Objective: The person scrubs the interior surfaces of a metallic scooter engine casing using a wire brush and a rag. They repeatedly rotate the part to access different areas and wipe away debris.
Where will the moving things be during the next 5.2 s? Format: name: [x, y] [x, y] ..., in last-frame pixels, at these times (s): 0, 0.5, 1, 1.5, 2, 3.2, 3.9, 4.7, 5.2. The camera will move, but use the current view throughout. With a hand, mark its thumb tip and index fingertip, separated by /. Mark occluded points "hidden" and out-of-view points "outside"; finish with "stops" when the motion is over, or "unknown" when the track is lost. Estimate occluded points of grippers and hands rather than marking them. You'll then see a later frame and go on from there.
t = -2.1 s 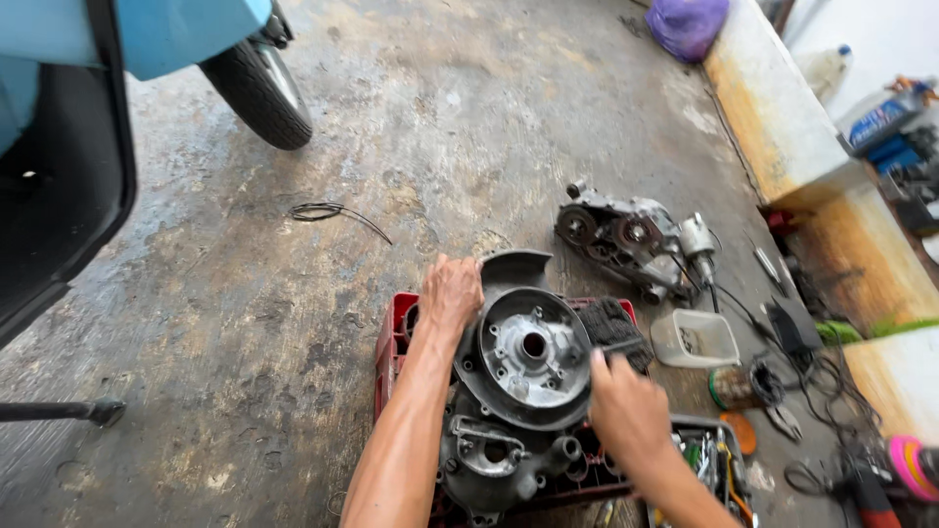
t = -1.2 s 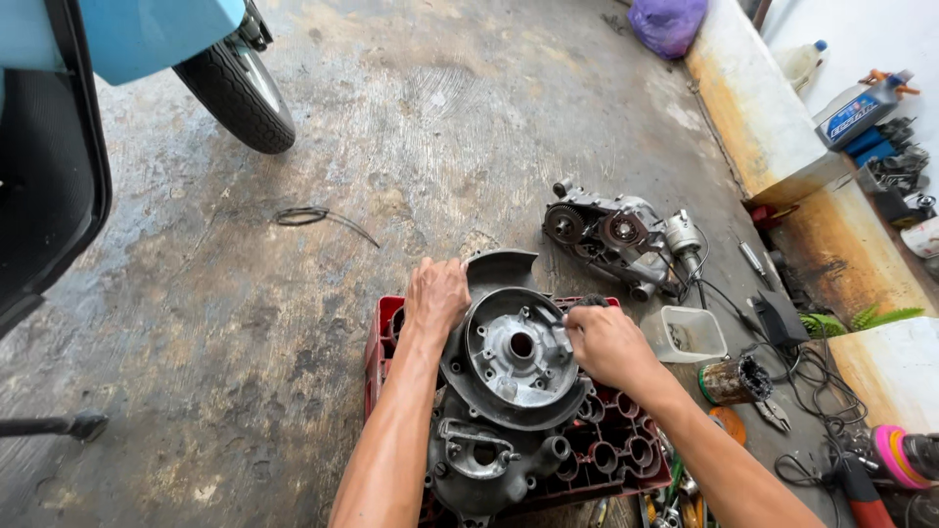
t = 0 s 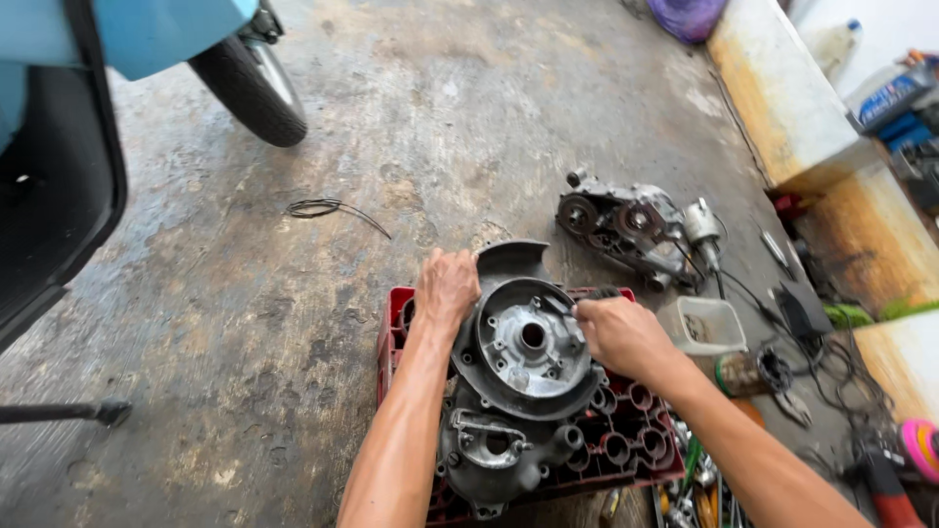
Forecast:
small black wire brush: [563, 308] [602, 344] [616, 345] [605, 361] [610, 368] [641, 396] [636, 423] stops
dark grey rag: [605, 295] [605, 295] [605, 295] [605, 295] [605, 295] [605, 295] [605, 295] [650, 378] [565, 409]
right hand: [590, 337]/[582, 339] [623, 365]/[614, 369] [642, 346]/[645, 348] [627, 357]/[628, 366] [637, 350]/[640, 363] [653, 410]/[651, 404] [624, 389]/[642, 361] [672, 395]/[664, 363] [574, 429]/[554, 398]

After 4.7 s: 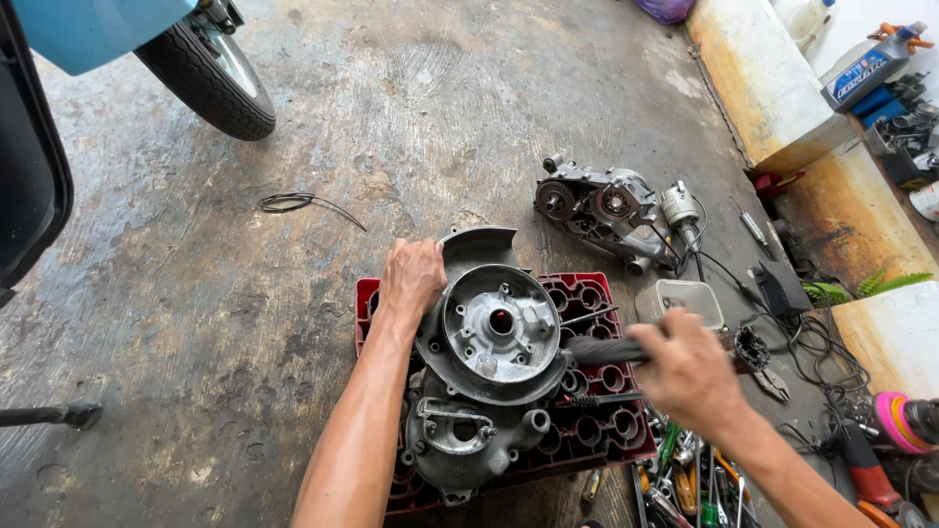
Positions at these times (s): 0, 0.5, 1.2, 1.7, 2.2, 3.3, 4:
metal engine casing half: [484, 358] [484, 355] [484, 331] [490, 356] stops
dark grey rag: [607, 352] [521, 387] [452, 348] [499, 392] [559, 379] [574, 384] [625, 319]
right hand: [640, 369]/[631, 338] [538, 407]/[519, 378] [458, 371]/[465, 363] [527, 406]/[512, 396] [599, 363]/[574, 371] [598, 373]/[557, 365] [632, 344]/[634, 319]

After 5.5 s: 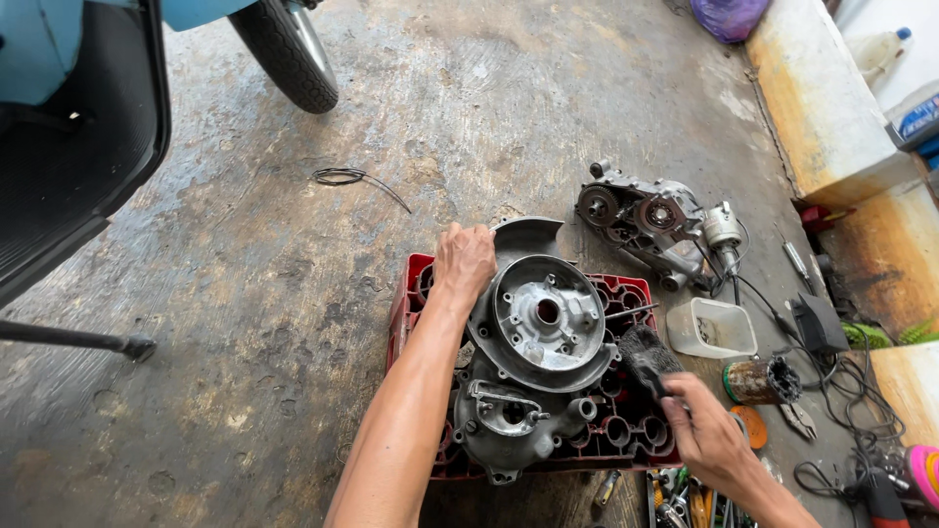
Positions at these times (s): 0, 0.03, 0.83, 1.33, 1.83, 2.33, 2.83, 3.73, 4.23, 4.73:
small black wire brush: hidden hidden [560, 388] [568, 388] [553, 381] [543, 381] [544, 390] [536, 385] stops
right hand: [661, 408]/[655, 398] [661, 410]/[653, 400] [594, 405]/[596, 416] [609, 418]/[595, 414] [600, 414]/[584, 411] [588, 416]/[576, 413] [580, 421]/[570, 420] [561, 417]/[558, 409] [565, 418]/[557, 413] [563, 414]/[566, 429]

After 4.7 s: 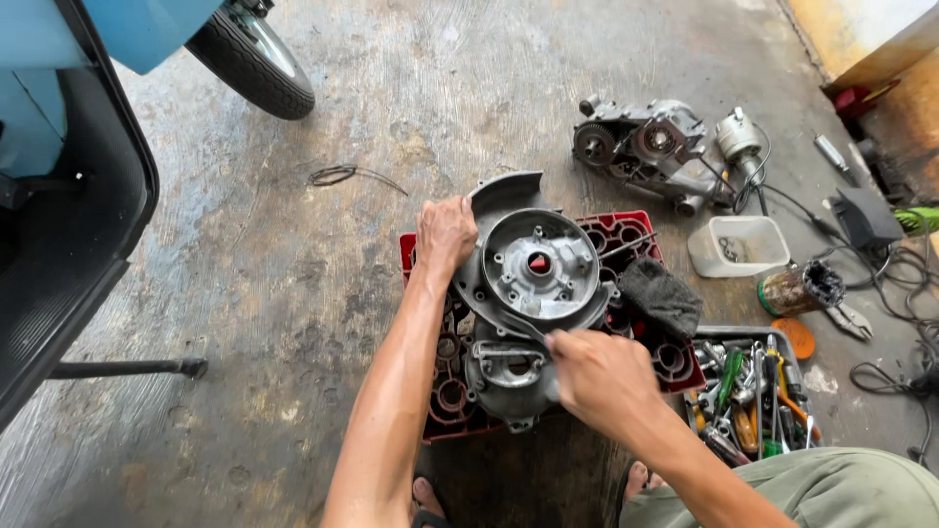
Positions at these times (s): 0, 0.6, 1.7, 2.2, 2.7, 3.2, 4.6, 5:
small black wire brush: [533, 330] [543, 331] [521, 316] [531, 320] [563, 333] [565, 331] [565, 327] [546, 325]
right hand: [559, 352]/[565, 365] [562, 346]/[562, 347] [549, 336]/[548, 332] [561, 344]/[549, 337] [591, 350]/[589, 348] [610, 353]/[589, 346] [611, 341]/[593, 342] [587, 341]/[572, 347]

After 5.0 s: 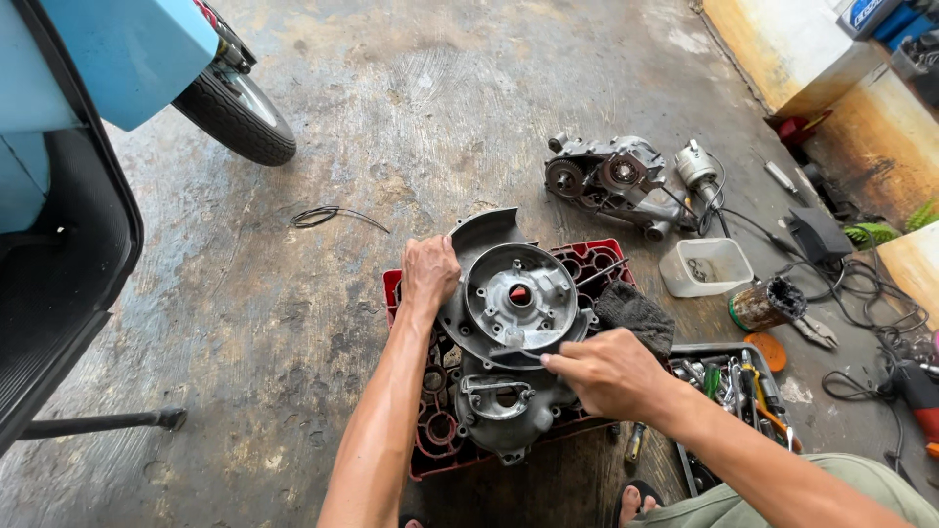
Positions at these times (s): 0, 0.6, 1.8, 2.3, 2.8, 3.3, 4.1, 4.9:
metal engine casing half: [512, 331] [511, 328] [508, 332] [509, 329] [506, 316] [509, 310] stops
small black wire brush: [527, 353] [532, 356] [525, 360] [511, 354] [468, 327] stops
right hand: [566, 366]/[553, 373] [568, 364]/[570, 373] [549, 366]/[551, 375] [531, 360]/[531, 369] [500, 336]/[499, 340] [505, 344]/[512, 349] [499, 347]/[502, 351] [516, 339]/[509, 358]

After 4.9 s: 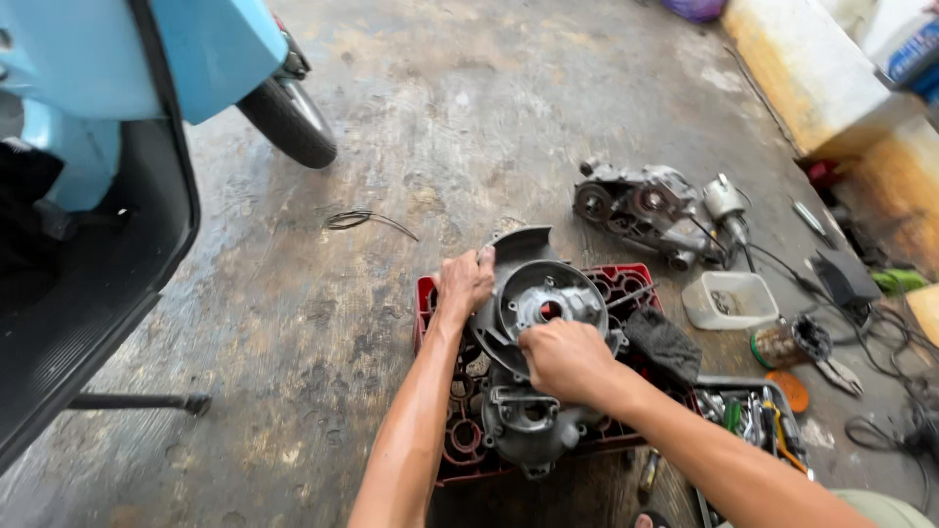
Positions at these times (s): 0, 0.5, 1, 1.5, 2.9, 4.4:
metal engine casing half: [538, 330] [585, 337] [702, 256] [685, 230] [655, 347] [646, 311]
small black wire brush: [503, 339] [678, 351] [752, 400] [745, 393] [600, 418] [641, 357]
left hand: [484, 251]/[483, 281] [559, 220]/[547, 216] [665, 204]/[672, 152] [628, 201]/[642, 164] [640, 300]/[602, 251] [590, 264]/[563, 245]
right hand: [552, 361]/[543, 379] [720, 394]/[697, 359] [790, 447]/[767, 408] [778, 464]/[758, 433] [622, 450]/[614, 425] [634, 372]/[644, 370]

